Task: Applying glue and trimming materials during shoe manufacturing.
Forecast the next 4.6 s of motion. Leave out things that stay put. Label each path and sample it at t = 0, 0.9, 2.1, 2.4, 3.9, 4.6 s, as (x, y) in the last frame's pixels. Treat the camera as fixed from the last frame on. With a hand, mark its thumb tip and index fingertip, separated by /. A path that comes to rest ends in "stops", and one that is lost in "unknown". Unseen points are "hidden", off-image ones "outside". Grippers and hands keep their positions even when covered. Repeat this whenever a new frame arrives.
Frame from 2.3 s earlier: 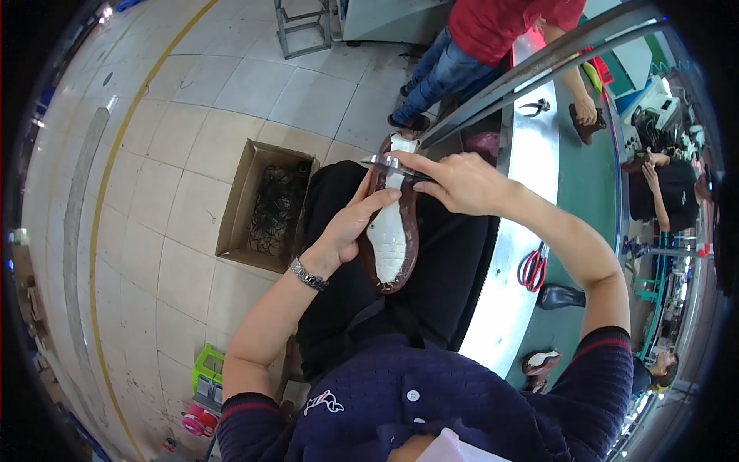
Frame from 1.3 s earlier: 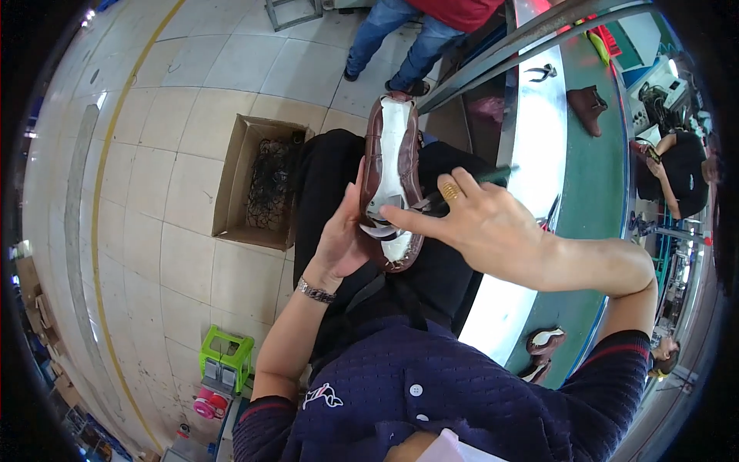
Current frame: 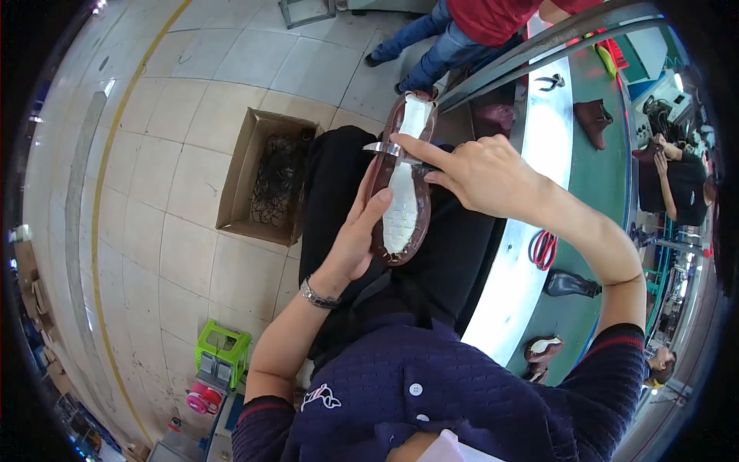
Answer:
brown leather ankle boot: (403, 182) (406, 177) (402, 190) (421, 219) (419, 270) (416, 268)
green-handled lasting pliers: (413, 158) (394, 228) (472, 114) (490, 240) (450, 309) (452, 304)
left hand: (385, 191)/(385, 165) (406, 243)/(402, 203) (420, 175)/(407, 150) (422, 277)/(402, 172) (426, 238)/(421, 236) (421, 236)/(417, 234)
right hand: (441, 179)/(401, 134) (435, 229)/(381, 198) (464, 146)/(458, 100) (484, 251)/(478, 238) (439, 291)/(452, 327) (436, 281)/(452, 318)

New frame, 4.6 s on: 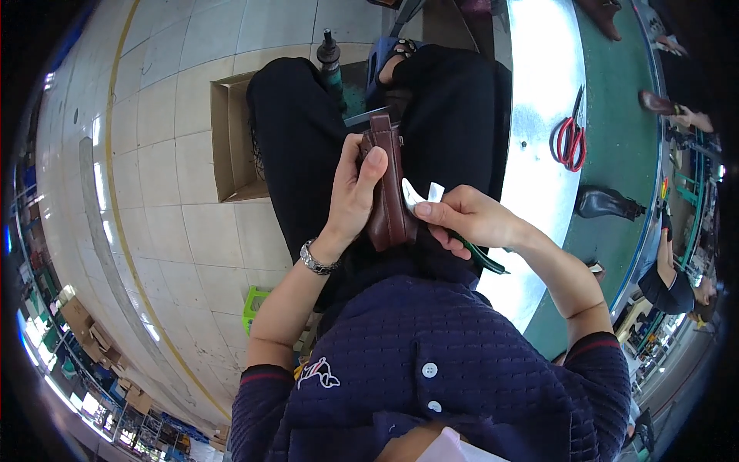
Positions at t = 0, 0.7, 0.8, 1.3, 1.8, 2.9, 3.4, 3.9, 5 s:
brown leather ankle boot: (389, 188) (384, 171) (388, 169) (391, 186) (384, 192) (398, 216) (418, 195) (424, 185) (568, 93)
green-handled lasting pliers: (448, 226) (523, 169) (535, 175) (533, 191) stops
left hand: (378, 148)/(385, 147) (369, 125)/(379, 134) (370, 125)/(382, 132) (365, 139)/(389, 142) (339, 133)/(390, 135) (360, 139)/(408, 162) (395, 105)/(445, 169) (421, 100)/(447, 159) (264, 39)/(308, 35)
right hand: (418, 201)/(453, 245) (514, 177)/(517, 177) (529, 188)/(535, 173) (398, 249)/(414, 182) (397, 251)/(408, 193) (412, 219)/(416, 204) (505, 181)/(496, 159) (494, 165)/(487, 132) (585, 154)/(579, 145)

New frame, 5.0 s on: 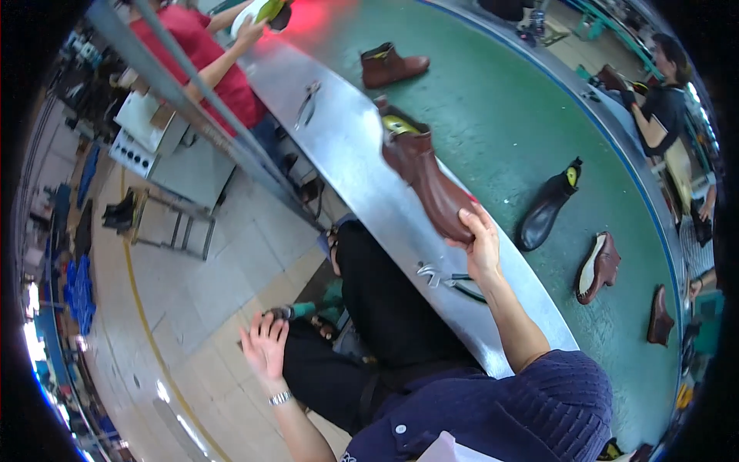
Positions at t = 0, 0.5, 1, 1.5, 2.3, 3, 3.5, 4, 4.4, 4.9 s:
brown leather ankle boot: (425, 173) (521, 141) (531, 152) stops
brown leather ankle boot: (391, 67) (391, 67) (405, 68) (392, 92) (353, 366) (323, 335) (285, 357) (290, 336) stops
green-handled lasting pliers: (453, 282) (453, 282) (453, 282) (453, 282) hidden hidden (453, 270) (340, 301) (259, 313) (266, 309)
black zip tie: hidden hidden hidden hidden hidden (364, 383) (256, 354) (262, 320) (269, 319) (270, 322)
left hand: (236, 328)/(255, 314) (234, 335)/(249, 321) (239, 353)/(251, 341) (253, 333)/(257, 318) (382, 367)/(312, 349) (365, 365)/(293, 335) (260, 356)/(271, 342) (251, 328)/(253, 311) (239, 307)/(245, 289) (247, 307)/(247, 292)
right hand: (467, 212)/(467, 200) (502, 165)/(502, 165) (370, 71)/(380, 61) (402, 52)/(404, 60) (367, 393)/(358, 378) (321, 287)/(309, 279) (463, 276)/(459, 250) (349, 309)/(340, 276) (262, 315)/(266, 288) (279, 321)/(263, 292)

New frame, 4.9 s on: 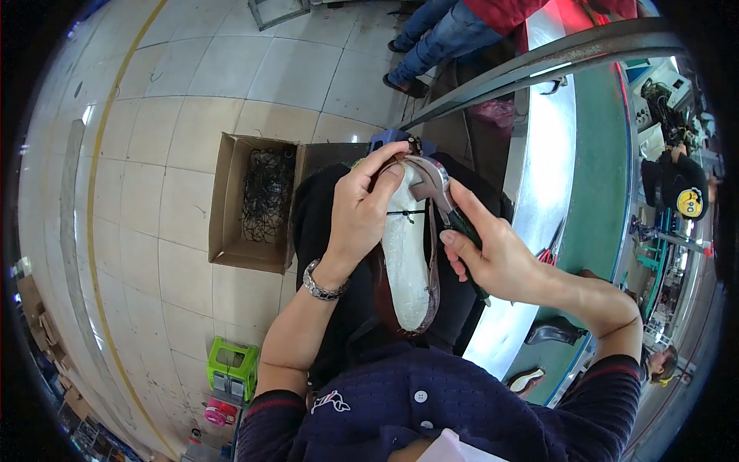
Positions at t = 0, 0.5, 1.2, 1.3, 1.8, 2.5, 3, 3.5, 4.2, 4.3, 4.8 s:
brown leather ankle boot: (408, 248) (405, 250) (406, 245) (403, 245) (402, 246) (391, 242) (374, 242) (389, 239) (395, 237) (393, 237) (403, 245)
green-handled lasting pliers: (454, 216) (449, 214) (447, 183) (437, 198) (506, 173) (512, 230) (508, 306) stops
red-handled scissors: (550, 252) (550, 252) (550, 252) (550, 252) (550, 252) (550, 252) (547, 263) (548, 261) (467, 353) (464, 354) (526, 307)
black zip tie: (404, 213) (400, 217) (402, 211) (398, 211) (399, 210) (389, 202) (377, 189) (394, 196) (397, 196) (396, 196) (406, 199)
left hand: (396, 167)/(406, 150) (395, 169)/(407, 150) (392, 170)/(402, 150) (390, 168)/(400, 146) (390, 171)/(399, 145) (385, 159)/(390, 132) (405, 148)/(406, 134) (400, 260)/(359, 263) (368, 261)/(356, 279) (370, 263)/(356, 279) (407, 204)/(399, 190)
right hand: (447, 238)/(443, 182) (460, 246)/(447, 190) (447, 213)/(448, 143) (447, 225)/(434, 158) (454, 206)/(482, 127) (489, 242)/(514, 200) (528, 276)/(540, 269) (548, 259)/(546, 262) (459, 289)/(433, 314) (450, 294)/(433, 316) (510, 283)/(508, 278)

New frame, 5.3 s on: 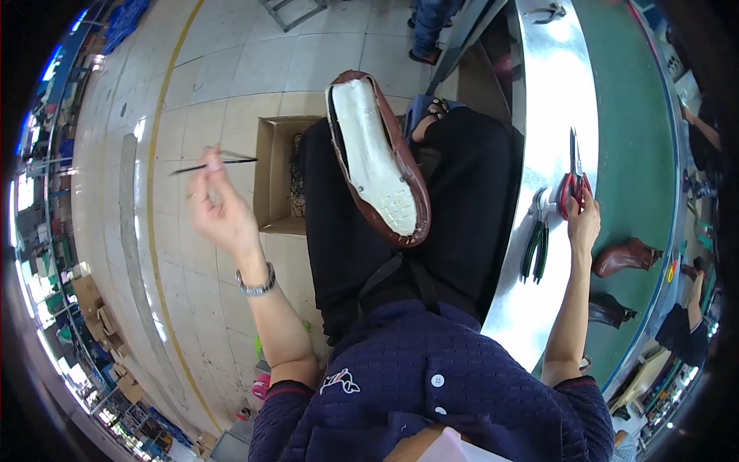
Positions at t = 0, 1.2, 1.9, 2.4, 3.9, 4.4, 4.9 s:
brown leather ankle boot: (376, 159) (435, 112) (411, 78) (425, 94) (412, 92) (414, 94) (428, 89)
green-handled lasting pliers: (537, 234) (549, 216) (525, 103) (482, 93) (489, 62) (463, 30) (436, 58)
left hand: (211, 167)/(207, 157) (451, 124)/(438, 95) (423, 48)/(400, 37) (431, 121)/(427, 60) (434, 112)/(432, 77) (434, 108)/(435, 81) (412, 96)/(403, 66)
right hand: (575, 197)/(585, 188) (540, 217)/(556, 201) (504, 130)/(495, 90) (471, 125)/(470, 86) (489, 95)/(484, 55) (469, 89)/(467, 36) (471, 102)/(453, 50)

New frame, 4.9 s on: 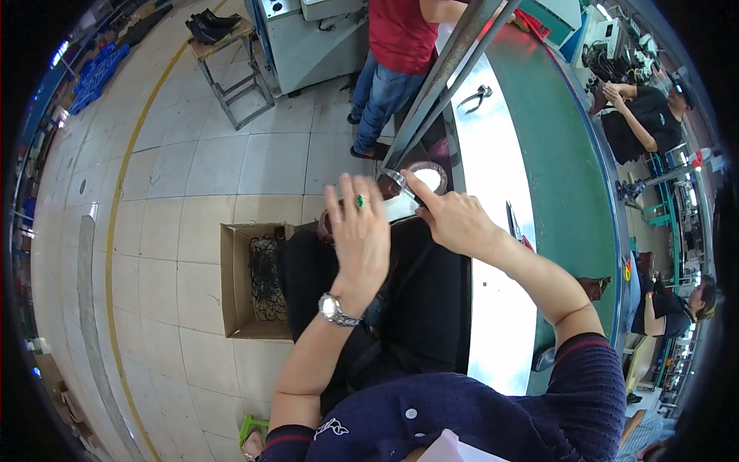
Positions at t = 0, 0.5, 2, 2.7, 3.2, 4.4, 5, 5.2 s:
brown leather ankle boot: (390, 203) (380, 205) (348, 276) (360, 271) (358, 276) (347, 278) (354, 277) (352, 276)
green-handled lasting pliers: (408, 191) (400, 185) (373, 288) (381, 281) (332, 214) (353, 248) (347, 278) (347, 275)
left hand: (379, 213)/(370, 186) (370, 228)/(365, 197) (326, 289)/(323, 282) (339, 250)/(337, 226) (342, 247)/(337, 224) (330, 275)/(338, 245) (355, 290)/(339, 251) (336, 293)/(340, 257)
right hand: (427, 210)/(411, 168) (405, 214)/(396, 163) (393, 305)/(361, 267) (405, 294)/(364, 262) (356, 228)/(309, 197) (377, 262)/(344, 232) (378, 280)/(329, 257) (375, 289)/(331, 259)

